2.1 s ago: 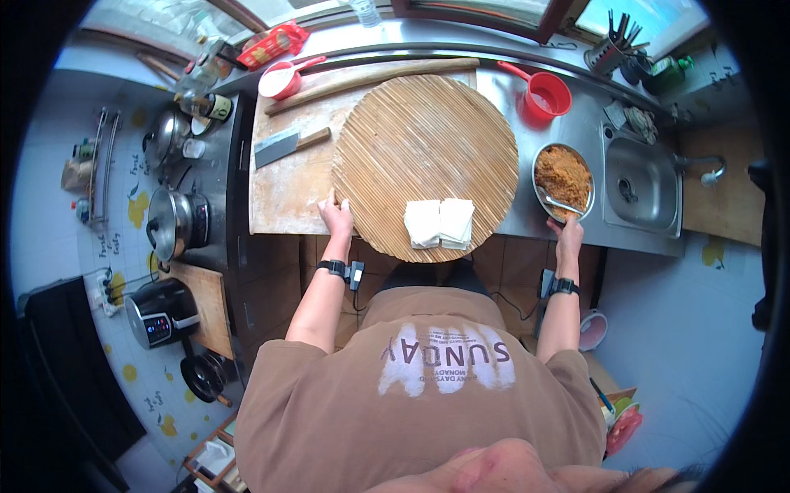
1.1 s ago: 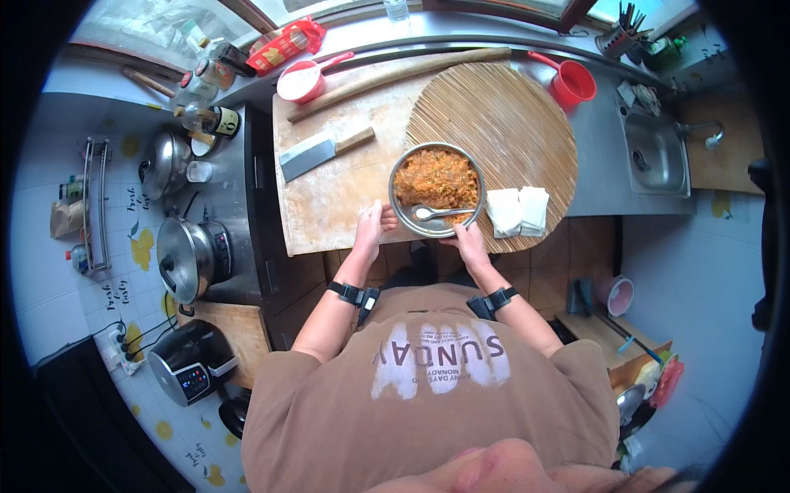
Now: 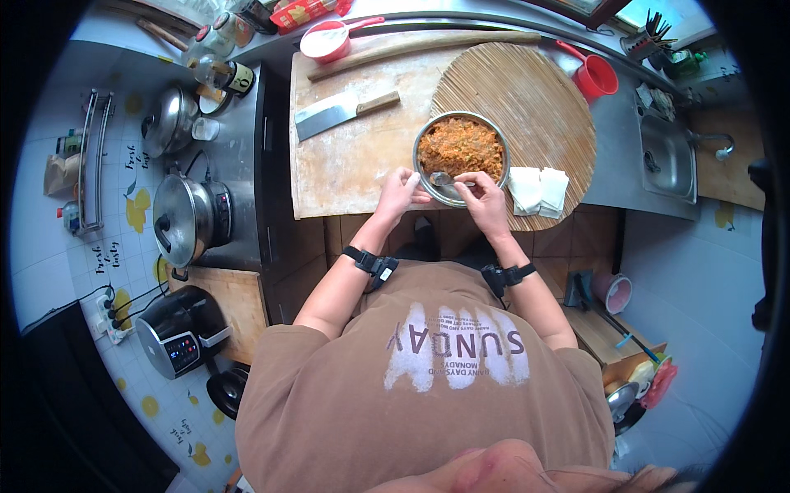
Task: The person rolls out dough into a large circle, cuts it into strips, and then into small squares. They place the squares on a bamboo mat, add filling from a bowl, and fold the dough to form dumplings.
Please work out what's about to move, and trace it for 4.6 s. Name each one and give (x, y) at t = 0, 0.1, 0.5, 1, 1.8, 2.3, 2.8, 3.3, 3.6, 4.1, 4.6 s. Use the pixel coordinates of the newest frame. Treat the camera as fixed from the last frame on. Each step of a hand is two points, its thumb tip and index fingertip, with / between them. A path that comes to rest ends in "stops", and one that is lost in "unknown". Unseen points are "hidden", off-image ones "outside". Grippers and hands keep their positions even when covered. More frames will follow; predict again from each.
steel bowl of orange filling: (460, 158) (461, 158) (462, 159) (463, 160) (466, 164) (463, 160) (468, 155) (465, 154) (463, 143) stops
metal spoon: (453, 181) (450, 185) (481, 164) (472, 166) (524, 189) (504, 151) (494, 180) (471, 199) (477, 194) stops
left hand: (419, 172)/(420, 178) (419, 172)/(421, 178) (420, 174)/(423, 182) (422, 175)/(425, 183) (425, 163)/(423, 167) (434, 188)/(442, 187) (455, 194)/(464, 199) (447, 194)/(455, 195) (447, 184)/(457, 184) (434, 198)/(438, 211) (501, 238)/(499, 255)
right hand: (456, 186)/(459, 181) (453, 186)/(454, 178) (489, 183)/(486, 167) (476, 178)/(475, 165) (535, 193)/(528, 184) (509, 174)/(509, 157) (500, 201)/(497, 182) (477, 218)/(471, 201) (481, 214)/(476, 193) (558, 194)/(563, 187) (541, 184)/(546, 162)

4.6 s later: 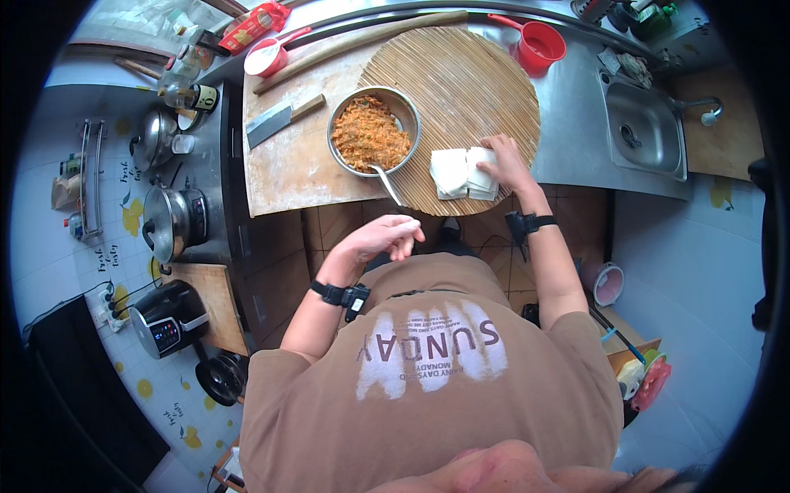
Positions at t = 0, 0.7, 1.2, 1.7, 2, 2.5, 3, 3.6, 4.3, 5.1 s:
metal spoon: (385, 182) (385, 182) (385, 182) (385, 182) (385, 182) (385, 182) (401, 199) (388, 161) (407, 154) (402, 147)
dough square folded into a dumpling: hidden hidden hidden hidden hidden (455, 167) (376, 186) (315, 175) (337, 175) (355, 150)
stack of white dough squares: (449, 171) (443, 175) (434, 180) (400, 180) stops
left hand: (416, 222)/(418, 241) (450, 197)/(462, 197) (446, 202)/(461, 203) (415, 220)/(430, 222) (408, 211)/(426, 217) (400, 204)/(420, 220) (365, 178)/(388, 167) (304, 173)/(321, 155) (329, 166)/(336, 157) (340, 140)/(354, 131)
right hand: (479, 165)/(482, 142) (454, 180)/(454, 150) (449, 185)/(451, 158) (446, 173)/(449, 160) (444, 169)/(448, 161) (446, 171)/(455, 169) (409, 209)/(407, 199) (394, 177)/(385, 162) (408, 149)/(401, 150) (410, 168)/(405, 152)

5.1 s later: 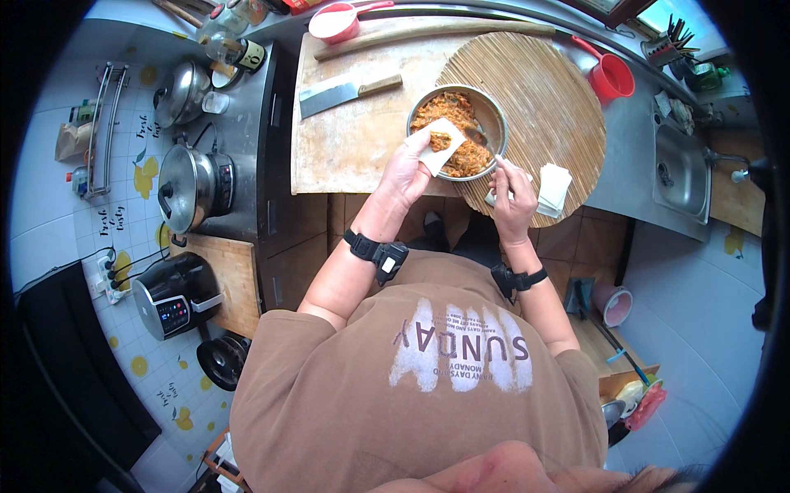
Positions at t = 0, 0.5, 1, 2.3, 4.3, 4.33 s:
metal spoon: (491, 152) (479, 153) (477, 163) (477, 187) stops
dough square folded into a dumpling: (438, 143) (415, 160) (433, 173) (442, 151) (483, 151) (483, 151)
left hand: (425, 129)/(439, 123) (401, 147)/(415, 141) (422, 158)/(434, 153) (451, 147)/(464, 138) (452, 138)/(465, 126) (453, 139)/(465, 128)
right hand: (497, 175)/(497, 158) (485, 169)/(482, 154) (480, 183)/(477, 167) (454, 174)/(461, 162) (501, 161)/(505, 150) (502, 161)/(506, 150)

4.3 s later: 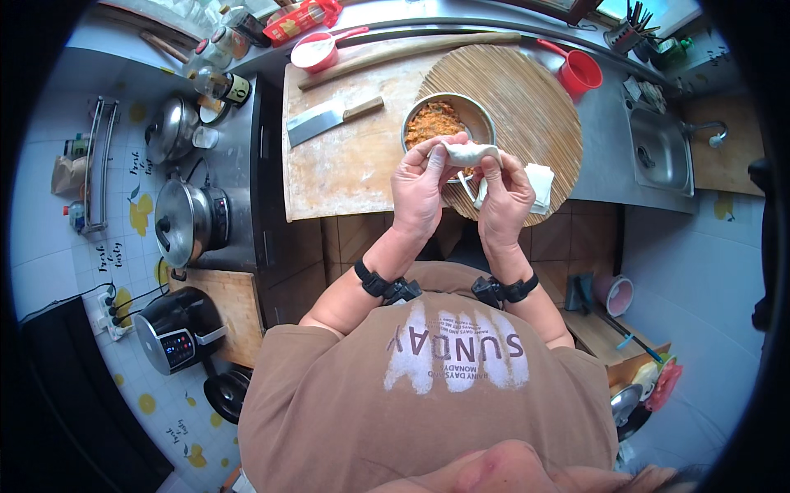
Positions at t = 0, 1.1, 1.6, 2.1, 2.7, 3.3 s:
dough square folded into a dumpling: (467, 154) (444, 178) (458, 186) (509, 125) (509, 84) (509, 84)
left hand: (438, 146)/(448, 135) (443, 172)/(457, 161) (458, 177)/(468, 170) (483, 144)/(472, 130) (419, 177)/(427, 173) (450, 188)/(461, 193)
right hand: (486, 161)/(488, 151) (458, 176)/(460, 168) (469, 181)/(470, 175) (499, 136)/(506, 119) (498, 171)/(499, 162) (514, 191)/(522, 192)

